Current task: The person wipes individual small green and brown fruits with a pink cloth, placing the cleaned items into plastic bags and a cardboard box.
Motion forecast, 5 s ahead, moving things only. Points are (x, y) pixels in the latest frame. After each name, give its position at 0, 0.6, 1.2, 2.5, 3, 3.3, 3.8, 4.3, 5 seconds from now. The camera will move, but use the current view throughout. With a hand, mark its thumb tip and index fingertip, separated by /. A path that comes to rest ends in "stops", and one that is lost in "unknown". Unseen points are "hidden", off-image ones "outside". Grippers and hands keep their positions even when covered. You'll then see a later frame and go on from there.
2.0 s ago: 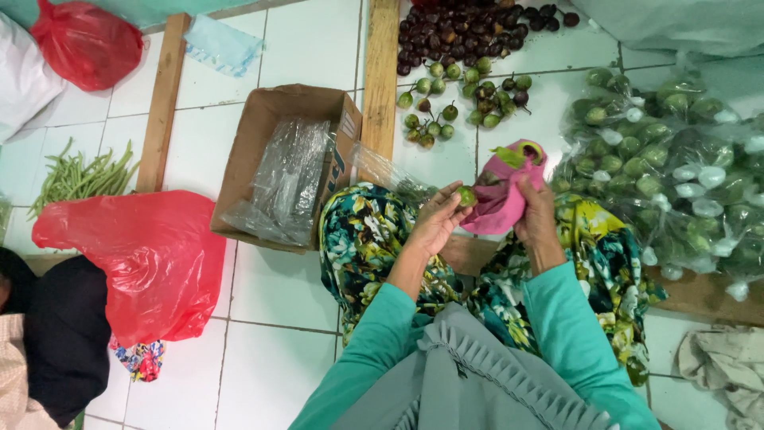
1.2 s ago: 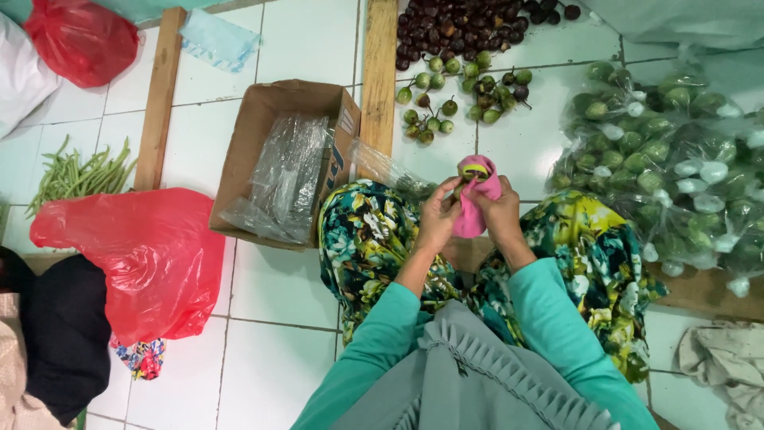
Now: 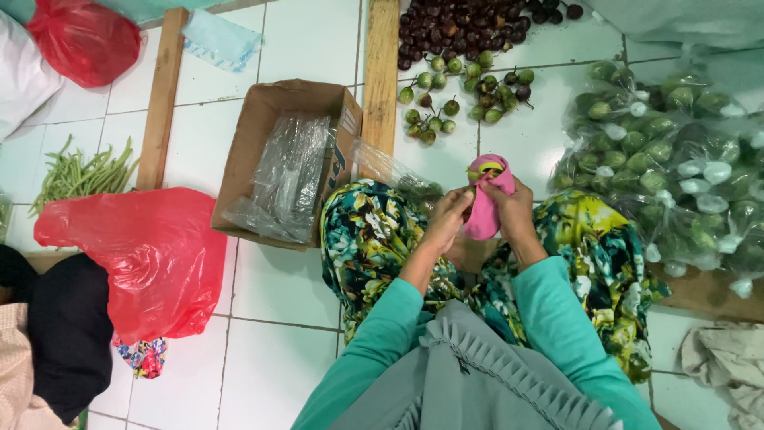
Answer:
pink cloth: (487, 196) (471, 207) (470, 206) (485, 219) (495, 211) stops
small clear bag of green fruits: (402, 180) (402, 180) (402, 180) (419, 186) (446, 225) (450, 225) (450, 252) (432, 281) (434, 289)
small green fruit with stem: (469, 193) (459, 213) (458, 214) (553, 142) stops
left hand: (474, 191)/(477, 188) (454, 198)/(458, 205) (454, 196)/(461, 206) (418, 170)/(410, 172) (456, 198)/(450, 190) (466, 214)/(461, 203) (471, 227)/(485, 225) (479, 259)/(456, 275) (472, 242)/(466, 265)
right hand: (475, 182)/(487, 176) (458, 197)/(469, 192) (459, 195)/(468, 189) (488, 189)/(497, 176) (452, 198)/(475, 172) (453, 197)/(455, 196) (485, 184)/(484, 179) (492, 244)/(476, 239) (478, 254)/(464, 228)

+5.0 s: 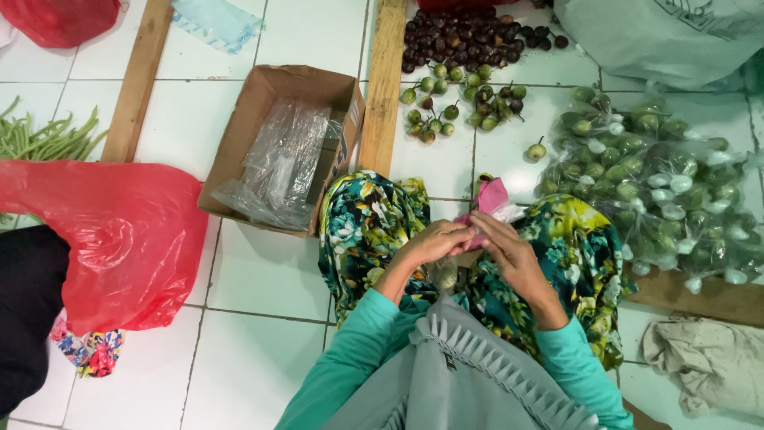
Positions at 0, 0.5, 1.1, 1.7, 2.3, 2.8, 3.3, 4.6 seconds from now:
small clear bag of green fruits: (448, 268) (453, 275) (468, 238) (579, 213) (657, 207) (637, 191) (638, 203) (647, 200)
small green fruit with stem: (537, 150) (537, 150) (537, 150) (537, 150) (537, 150) (537, 150) (537, 150) (522, 152)
left hand: (472, 233)/(464, 255) (482, 239)/(482, 238) (461, 200)/(451, 192) (544, 183)/(549, 181) (651, 185)/(639, 180) (615, 190)/(609, 175) (622, 193)/(622, 176) (510, 159)/(526, 148)
right hand: (483, 241)/(471, 217) (489, 228)/(482, 223) (491, 244)/(480, 216) (605, 223)/(618, 205) (678, 208)/(692, 202) (656, 193)/(674, 182) (657, 200)/(689, 187) (468, 211)/(474, 200)

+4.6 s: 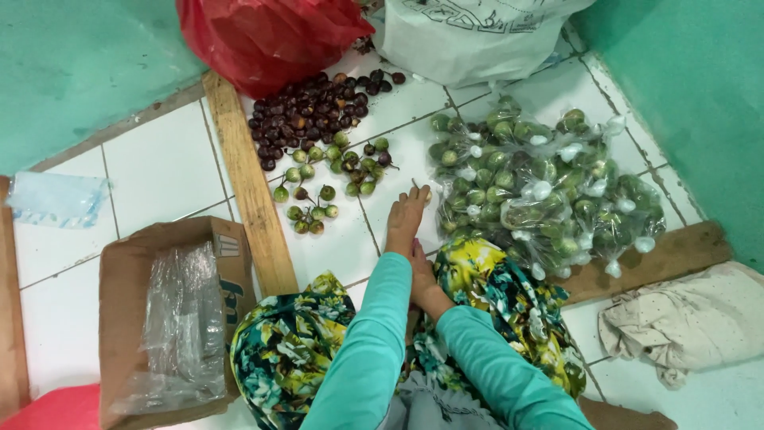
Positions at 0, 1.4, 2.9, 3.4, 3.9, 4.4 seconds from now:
pink cloth: (415, 248) (383, 334) (402, 323) (410, 307) (408, 312) (417, 272)
small green fruit with stem: (424, 195) hidden hidden (388, 311) (394, 306) (405, 303)
left hand: (417, 205)/(426, 189) (374, 285)/(381, 281) (402, 315)/(368, 285) (390, 313)/(363, 286) (384, 304)/(368, 284) (405, 300)/(389, 279)
right hand: (404, 270)/(406, 254) (376, 296)/(372, 284) (389, 289)/(403, 257) (402, 270)/(416, 248) (402, 261)/(408, 250) (421, 243)/(429, 244)

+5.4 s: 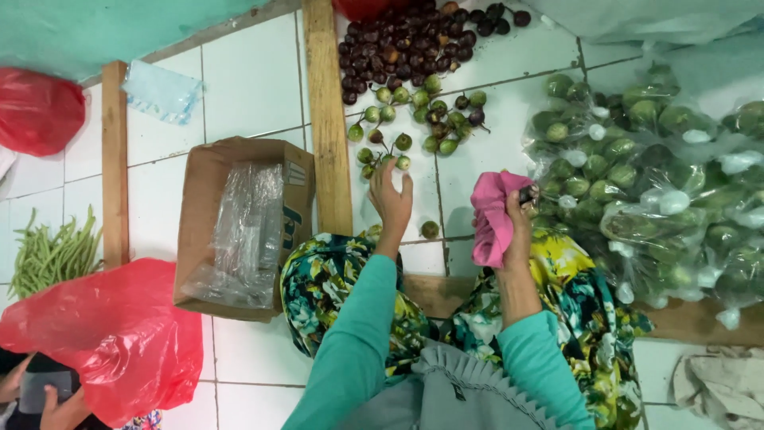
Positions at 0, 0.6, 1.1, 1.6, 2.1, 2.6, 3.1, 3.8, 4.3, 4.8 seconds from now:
pink cloth: (493, 215) (488, 211) (456, 229) (446, 245) (471, 233) (506, 221) (497, 224) (503, 222) (448, 252) (448, 253)
small green fruit with stem: (403, 142) (407, 131) hidden hidden hidden (447, 257) (440, 255) (429, 253) (433, 256) (430, 261)
left hand: (404, 176)/(396, 160) (414, 135)/(400, 126) (460, 234)/(464, 234) (443, 254)/(429, 222) (454, 253)/(451, 248) (440, 245)/(449, 256) (435, 243)/(438, 254) (439, 264)/(425, 243) (445, 267)/(414, 228) (443, 271)/(410, 230)
right hand: (516, 188)/(500, 191) (522, 183)/(491, 190) (469, 216)/(471, 203) (423, 239)/(450, 210) (449, 234)/(459, 221) (528, 197)/(507, 199) (497, 208)/(507, 207) (511, 210)/(508, 213) (449, 238)/(445, 235) (447, 239)/(449, 243)

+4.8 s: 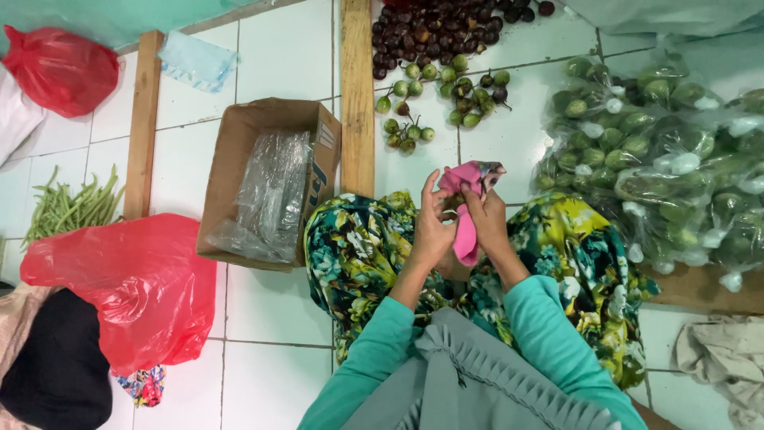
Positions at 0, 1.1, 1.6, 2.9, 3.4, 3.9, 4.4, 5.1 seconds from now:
pink cloth: (466, 205) (466, 204) (458, 210) (529, 178) (526, 171) (525, 169) (514, 163) (516, 162)
small green fruit with stem: (451, 203) hidden hidden (433, 193) (432, 192) hidden hidden (433, 187)
left hand: (463, 213)/(434, 172) (466, 208)/(448, 189) (454, 202)/(457, 197) (442, 203)/(435, 179) (439, 195)/(434, 186) (440, 139)/(448, 127) (446, 77)/(447, 66) (445, 78)/(438, 59)
right hand: (466, 190)/(467, 197) (451, 187)/(453, 195) (444, 195)/(444, 205) (547, 158)/(540, 175) (538, 150)/(532, 170) (536, 150)/(525, 166) (521, 145)/(511, 165) (538, 141)/(507, 164)

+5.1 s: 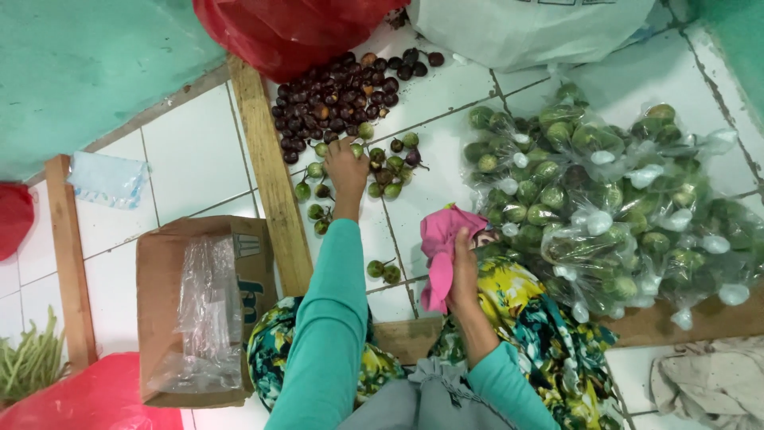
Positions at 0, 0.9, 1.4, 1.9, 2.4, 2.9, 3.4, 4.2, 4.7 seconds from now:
pink cloth: (444, 251) (443, 255) (426, 262) (420, 269) (421, 307) (427, 299) (415, 310) (403, 340) (415, 318)
small pale green fruit: (356, 150) (395, 288) (406, 295) (399, 301) (390, 307) (401, 307) (402, 305) (388, 325) (393, 326)
left hand: (361, 156)/(350, 141) (388, 283)/(389, 279) (414, 292)/(408, 285) (411, 298)/(406, 296) (404, 310)/(381, 292) (413, 313)/(391, 297) (413, 312)/(397, 298) (408, 321)/(388, 305) (414, 318)/(398, 308)
right hand: (459, 230)/(438, 251) (439, 242)/(428, 253) (414, 263)/(423, 245) (406, 269)/(413, 248) (414, 296)/(419, 285) (431, 284)/(424, 292) (414, 285)/(410, 286) (395, 322)/(386, 287) (413, 287)/(407, 293)

